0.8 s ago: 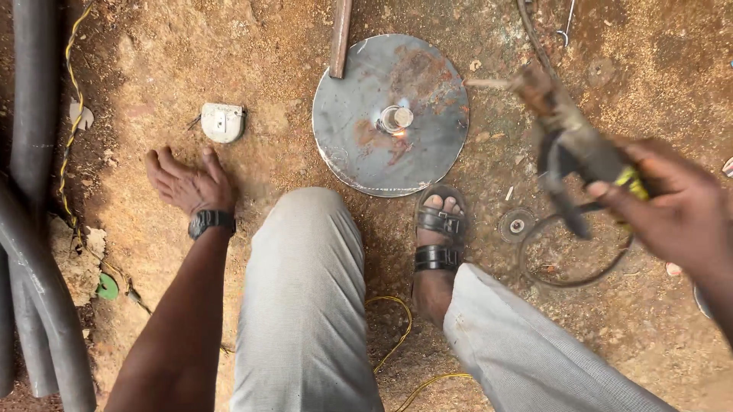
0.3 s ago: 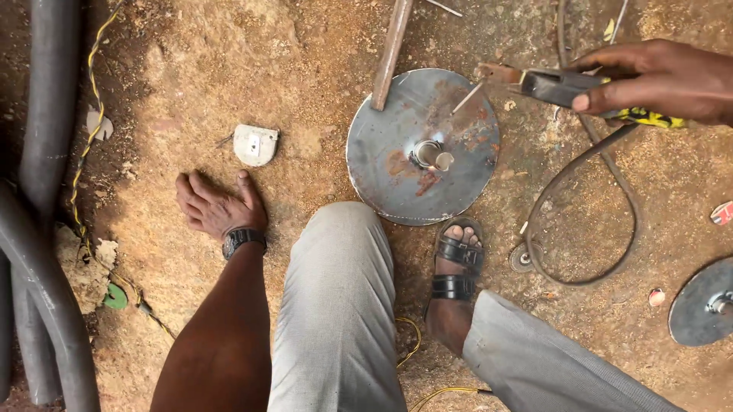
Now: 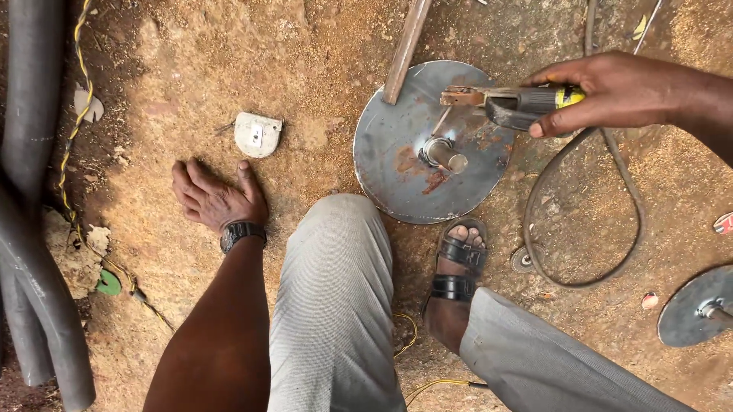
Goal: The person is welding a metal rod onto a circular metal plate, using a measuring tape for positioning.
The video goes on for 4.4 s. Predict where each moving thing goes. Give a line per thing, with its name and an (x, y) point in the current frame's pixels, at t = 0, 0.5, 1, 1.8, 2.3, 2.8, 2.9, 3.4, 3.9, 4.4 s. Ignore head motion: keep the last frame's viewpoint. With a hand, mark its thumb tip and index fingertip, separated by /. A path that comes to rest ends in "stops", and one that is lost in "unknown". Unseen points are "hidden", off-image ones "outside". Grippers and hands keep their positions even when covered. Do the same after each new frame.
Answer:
welding electrode holder: (515, 103) (506, 109) (501, 119) (498, 116) (499, 115) (499, 116) (500, 116) (504, 119) (510, 124) (510, 144)
right hand: (536, 134)/(541, 84) (521, 146)/(523, 92) (520, 165)/(514, 108) (521, 161)/(517, 107) (520, 160)/(516, 105) (524, 161)/(517, 104) (523, 161)/(518, 105) (525, 157)/(526, 106) (521, 157)/(529, 115) (512, 187)/(528, 138)

